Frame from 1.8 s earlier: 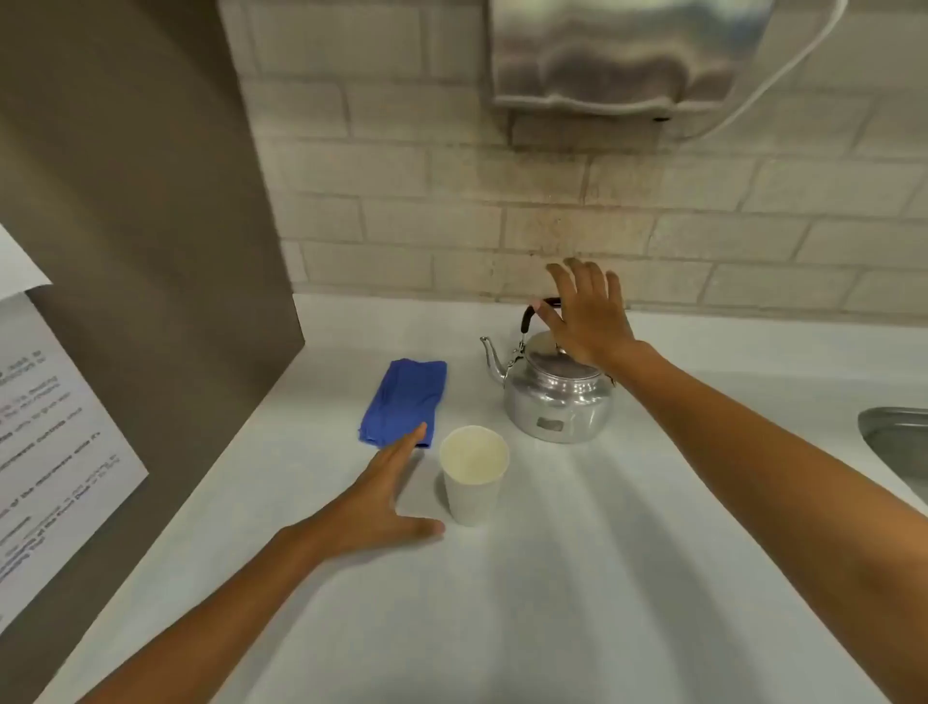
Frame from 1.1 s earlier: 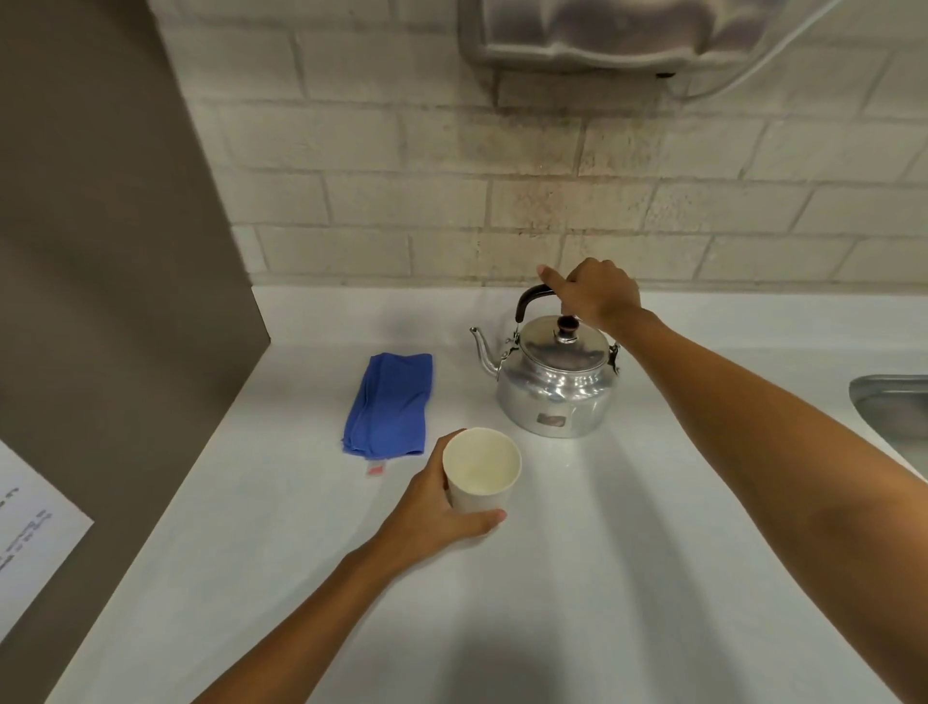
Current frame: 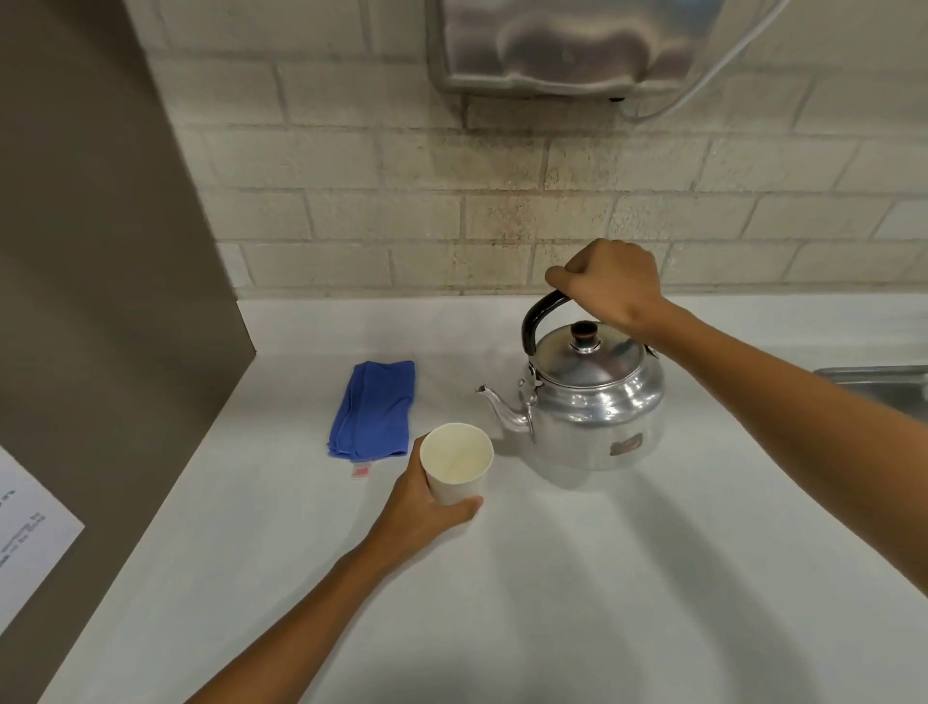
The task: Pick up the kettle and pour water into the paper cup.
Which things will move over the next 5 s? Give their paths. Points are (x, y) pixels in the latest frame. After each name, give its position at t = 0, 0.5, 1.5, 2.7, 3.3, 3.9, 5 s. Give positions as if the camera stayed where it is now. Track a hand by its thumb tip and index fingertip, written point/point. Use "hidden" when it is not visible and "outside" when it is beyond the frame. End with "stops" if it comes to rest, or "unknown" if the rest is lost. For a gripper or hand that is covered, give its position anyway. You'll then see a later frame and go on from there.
silver kettle with black handle: (592, 406) (595, 395) (597, 384) (608, 365) (611, 363) (617, 358) (585, 380)
right hand: (556, 272)/(593, 290) (542, 280)/(581, 293) (508, 287)/(548, 296) (508, 278)/(551, 284) (512, 275)/(553, 283) (518, 271)/(557, 280) (553, 260)/(584, 283)

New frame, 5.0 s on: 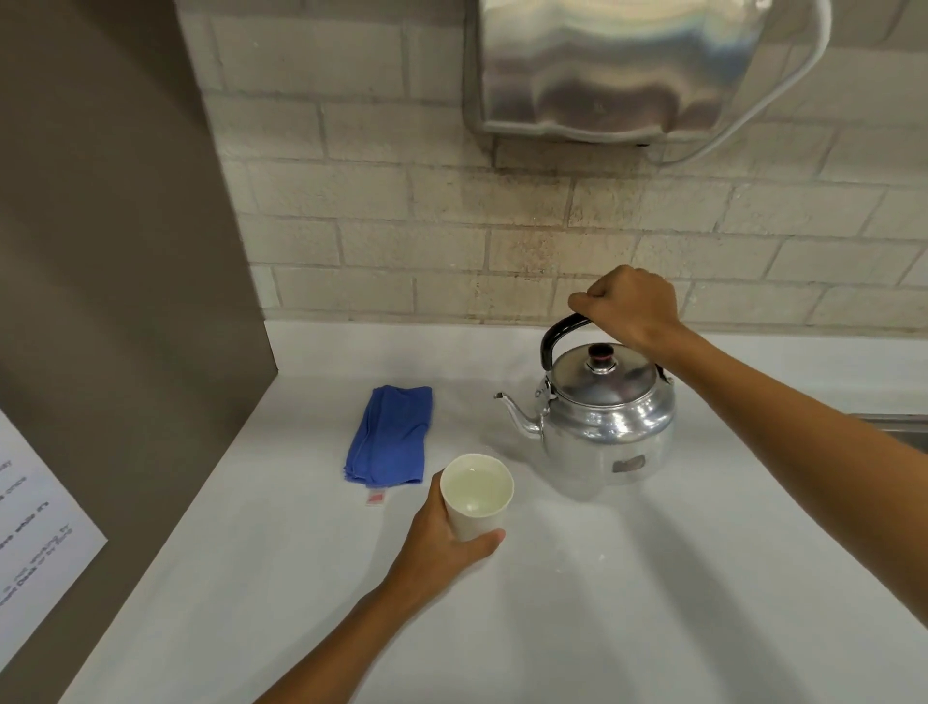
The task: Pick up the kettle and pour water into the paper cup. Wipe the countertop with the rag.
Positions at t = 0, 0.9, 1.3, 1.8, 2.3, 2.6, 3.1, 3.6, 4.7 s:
silver kettle with black handle: (606, 418) (546, 402) stops
blue rag: (392, 435) (392, 435) (392, 435) (392, 435) (393, 435) (407, 444) (436, 482) (395, 499) (328, 635)
left hand: (504, 536)/(472, 476) (508, 535)/(474, 476) (508, 536)/(475, 478) (375, 486)/(375, 437) (420, 416)/(402, 389) (441, 431)/(436, 402) (467, 493)/(482, 444) (429, 490)/(436, 455) (363, 619)/(371, 560)
right hand: (577, 297)/(608, 322) (546, 307)/(562, 327) (553, 304)/(560, 334) (549, 488)/(565, 460) (529, 507)/(556, 467) (528, 506)/(554, 468) (526, 507)/(552, 469) stops

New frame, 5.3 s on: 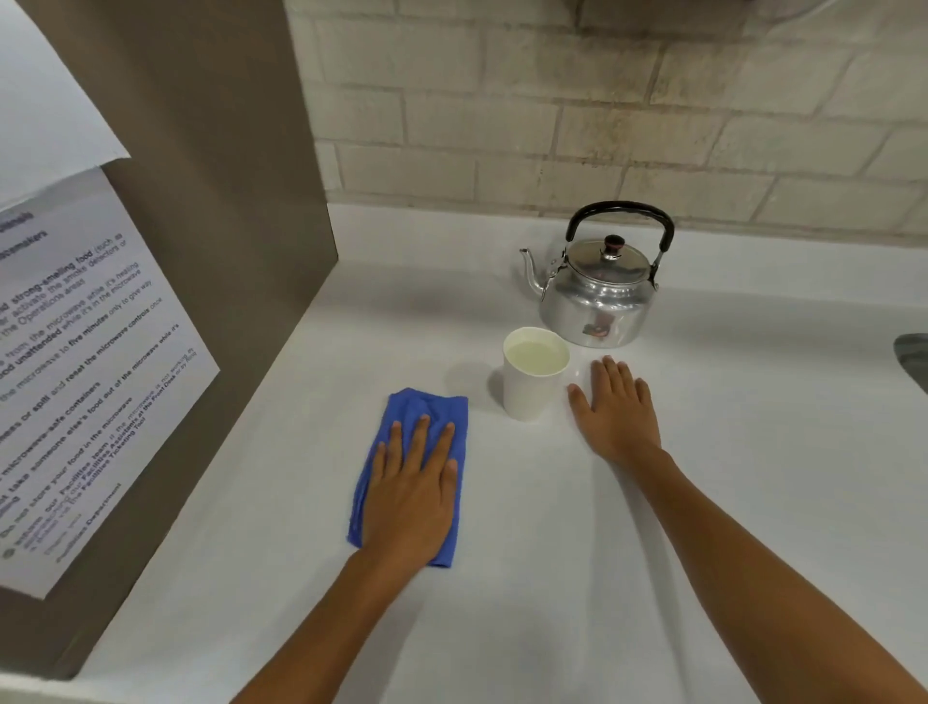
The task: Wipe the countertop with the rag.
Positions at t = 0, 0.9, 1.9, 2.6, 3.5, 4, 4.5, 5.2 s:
blue rag: (412, 475) (556, 533) (630, 486) (606, 404) (663, 525) (516, 530) (498, 530) (398, 430)
left hand: (446, 457)/(439, 411) (541, 472)/(524, 418) (442, 417)/(426, 378) (445, 415)/(428, 375) (444, 417)/(427, 378) (439, 413)/(419, 376) (530, 515)/(512, 505) (422, 417)/(413, 377)
right hand: (575, 387)/(600, 361) (614, 399)/(624, 366) (599, 462)/(619, 414) (576, 389)/(565, 352) (646, 493)/(660, 448) (516, 479)/(528, 429) (591, 425)/(614, 394) (589, 425)/(613, 391)

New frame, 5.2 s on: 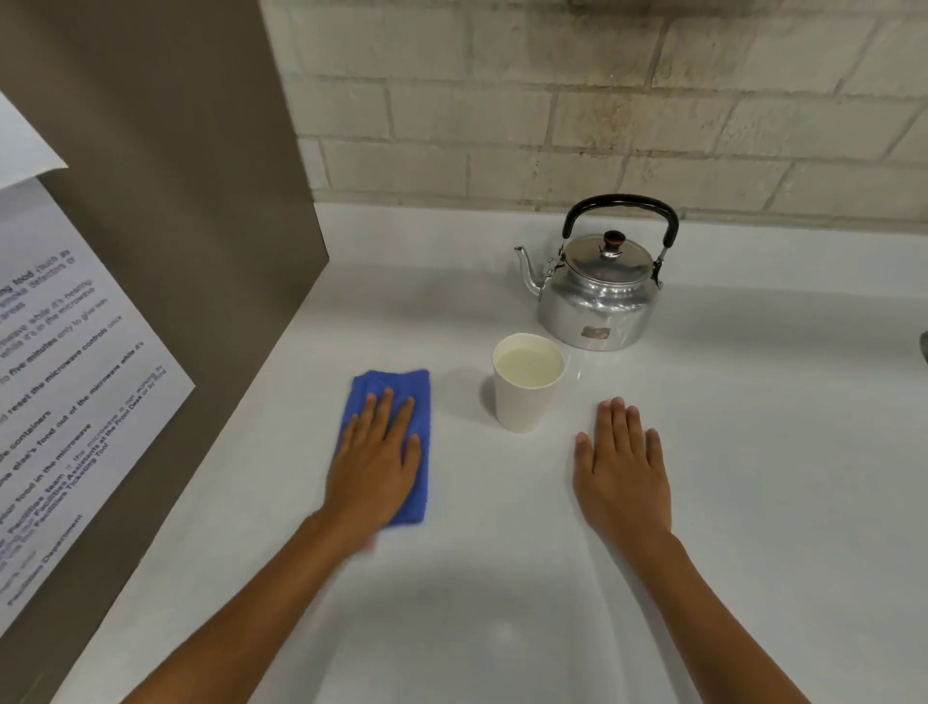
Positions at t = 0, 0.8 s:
blue rag: (384, 446) (437, 331)
left hand: (410, 430)/(400, 388) (464, 323)/(455, 297)

